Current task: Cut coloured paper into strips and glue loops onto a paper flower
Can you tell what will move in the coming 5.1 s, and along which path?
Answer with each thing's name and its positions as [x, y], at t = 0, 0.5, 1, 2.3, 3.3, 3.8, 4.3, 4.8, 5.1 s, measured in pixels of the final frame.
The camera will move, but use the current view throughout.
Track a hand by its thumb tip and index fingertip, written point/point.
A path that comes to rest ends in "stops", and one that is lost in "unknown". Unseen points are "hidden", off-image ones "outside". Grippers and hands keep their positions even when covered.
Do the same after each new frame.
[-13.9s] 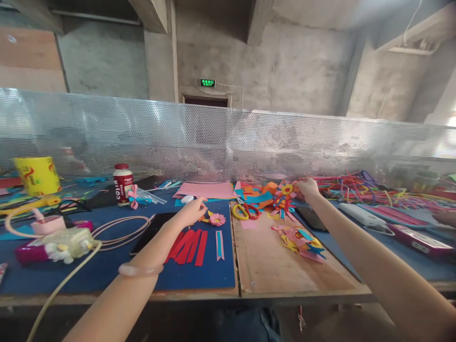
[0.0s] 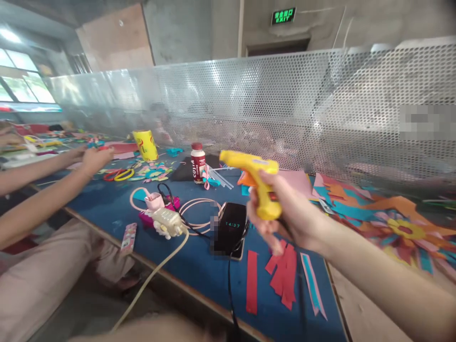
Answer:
yellow glue gun: [256, 176] [189, 192] stops
red paper strip: [252, 282] [252, 282] [252, 282] [261, 260] [277, 250] [282, 249] [285, 250] [290, 245] [289, 244]
right hand: [256, 175]/[255, 205] [190, 187]/[193, 196] [248, 277]/[255, 249] [262, 250]/[260, 229] [294, 252]/[281, 248] [292, 250]/[285, 242] [293, 244]/[292, 256] [301, 243]/[298, 256] [299, 244]/[296, 256]

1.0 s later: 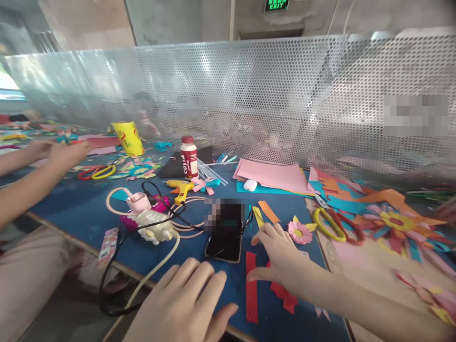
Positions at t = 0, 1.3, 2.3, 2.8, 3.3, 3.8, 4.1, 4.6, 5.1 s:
red paper strip: [252, 287] [262, 264] [279, 252] [284, 250] [287, 251] [292, 246] stops
right hand: [247, 281]/[254, 249] [263, 254]/[259, 230] [299, 255]/[284, 250] [296, 253]/[287, 243] [298, 246]/[295, 258] [307, 245]/[302, 258] [303, 246]/[299, 257] [304, 247]/[300, 257] [304, 246]/[299, 252]

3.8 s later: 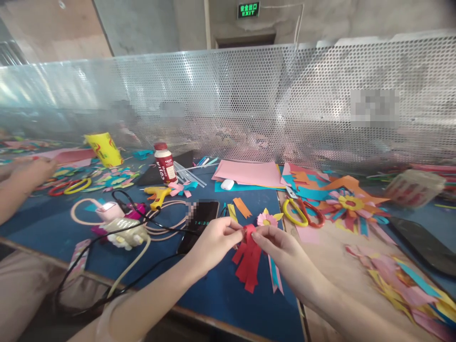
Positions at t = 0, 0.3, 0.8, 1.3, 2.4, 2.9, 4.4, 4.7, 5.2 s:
red paper strip: [249, 235] [249, 234] [250, 233] [249, 232] [251, 230] [247, 227] [258, 238] [257, 241] [251, 229]
left hand: [244, 234]/[244, 237] [245, 234]/[245, 237] [247, 234]/[246, 238] [246, 234]/[246, 237] [250, 237]/[249, 237] [249, 233]/[246, 229] [258, 258]/[264, 213] [261, 255]/[269, 221] [255, 236]/[255, 219]
right hand: [255, 231]/[255, 243] [254, 233]/[255, 243] [255, 233]/[255, 243] [255, 233]/[254, 239] [256, 233]/[256, 240] [263, 234]/[261, 232] [264, 253]/[262, 258] [264, 256]/[258, 258] [276, 238]/[259, 245]

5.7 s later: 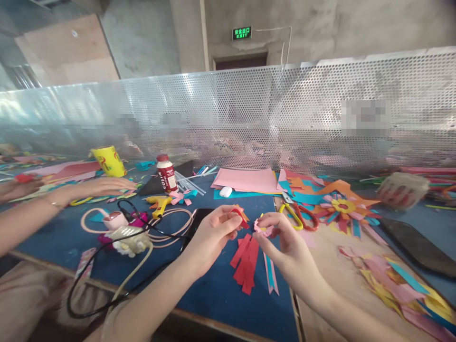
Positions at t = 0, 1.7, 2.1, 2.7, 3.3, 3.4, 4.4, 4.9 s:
red paper strip: [242, 219] [246, 202] [263, 203] [277, 220] [283, 225] [284, 226] [284, 229] [280, 244]
left hand: [242, 218]/[241, 213] [250, 199]/[248, 199] [266, 201]/[262, 203] [278, 218]/[272, 221] [281, 225]/[280, 227] [282, 225]/[280, 227] [283, 229]/[281, 233] unknown

